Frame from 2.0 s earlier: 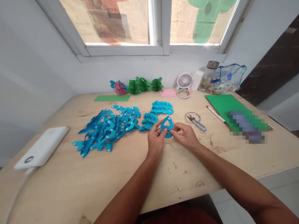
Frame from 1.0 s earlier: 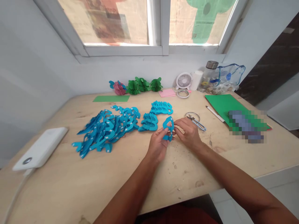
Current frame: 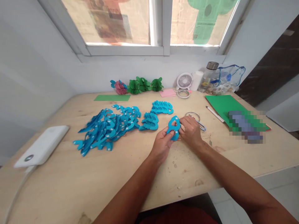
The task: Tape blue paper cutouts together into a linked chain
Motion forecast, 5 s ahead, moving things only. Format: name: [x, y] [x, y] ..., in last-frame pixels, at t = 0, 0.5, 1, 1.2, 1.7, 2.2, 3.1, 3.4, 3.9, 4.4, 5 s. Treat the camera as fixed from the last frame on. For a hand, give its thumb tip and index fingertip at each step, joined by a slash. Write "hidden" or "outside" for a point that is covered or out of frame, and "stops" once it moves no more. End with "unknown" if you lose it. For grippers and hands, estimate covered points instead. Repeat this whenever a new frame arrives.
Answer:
blue paper cutout: [174, 128] [169, 127] [172, 129] [175, 128] [181, 127] [173, 122] [120, 125] hidden hidden hidden hidden
blue paper cutout: hidden hidden hidden hidden hidden [150, 127] [150, 127] [150, 127] [154, 126] [171, 130] [171, 129]
left hand: [177, 132]/[178, 126] [172, 131]/[173, 123] [171, 133]/[172, 123] [177, 133]/[174, 123] [178, 133]/[180, 136] [173, 129]/[172, 132] [118, 125]/[118, 133] [144, 131]/[145, 131] [152, 131]/[153, 130] [167, 141]/[170, 138] [173, 134]/[171, 126]
right hand: [179, 124]/[178, 128] [181, 121]/[181, 123] [176, 126]/[175, 127] [179, 122]/[177, 123] [182, 119]/[181, 120] [181, 119]/[179, 120] [174, 127]/[174, 128] [174, 127]/[174, 128] [174, 128]/[173, 129] [176, 126]/[175, 126] [173, 126]/[172, 127]

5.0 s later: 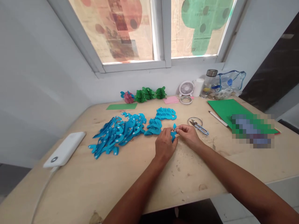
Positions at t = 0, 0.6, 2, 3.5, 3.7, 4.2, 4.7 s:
blue paper cutout: [174, 133] [171, 134] [170, 135] [167, 139] [167, 140] [169, 137] [169, 137]
left hand: [176, 137]/[174, 130] [172, 136]/[172, 133] [171, 132]/[172, 132] [171, 132]/[172, 136] [172, 133]/[172, 137] [172, 135]/[172, 137] [171, 136]/[172, 139]

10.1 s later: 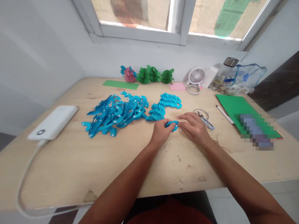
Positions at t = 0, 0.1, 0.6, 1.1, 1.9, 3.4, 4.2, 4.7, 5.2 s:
blue paper cutout: [173, 126] [173, 126] [174, 126] [173, 126] [173, 128] [174, 131] [177, 132] stops
left hand: [174, 124]/[175, 127] [174, 124]/[176, 127] [176, 125]/[176, 128] [175, 125]/[175, 126] [176, 124]/[175, 125] [176, 119]/[176, 124] [181, 128]/[180, 129] stops
right hand: [181, 127]/[179, 127] [181, 127]/[178, 127] [182, 125]/[179, 126] [182, 123]/[180, 125] [179, 125]/[176, 126] [181, 124]/[181, 125] [180, 122]/[182, 127] [204, 114]/[201, 113] [202, 115]/[200, 114]

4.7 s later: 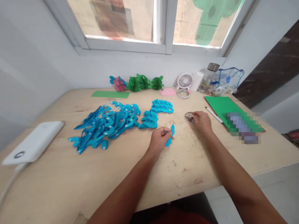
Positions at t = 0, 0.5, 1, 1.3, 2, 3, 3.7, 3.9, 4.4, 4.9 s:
right hand: [195, 116]/[192, 115] [193, 117]/[191, 116] [191, 118]/[191, 118] [192, 117]/[191, 118] [192, 116]/[192, 118] [174, 127]/[174, 129] [173, 129]/[174, 132] stops

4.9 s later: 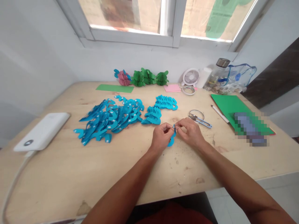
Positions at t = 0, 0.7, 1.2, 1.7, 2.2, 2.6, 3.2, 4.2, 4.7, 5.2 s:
right hand: [177, 128]/[176, 130] [176, 126]/[177, 129] [177, 125]/[179, 128] [196, 116]/[195, 116] [195, 116]/[195, 117] [196, 116]/[195, 117] [197, 115]/[196, 117] [198, 114]/[196, 115] [199, 113]/[197, 114] [195, 112]/[195, 114]

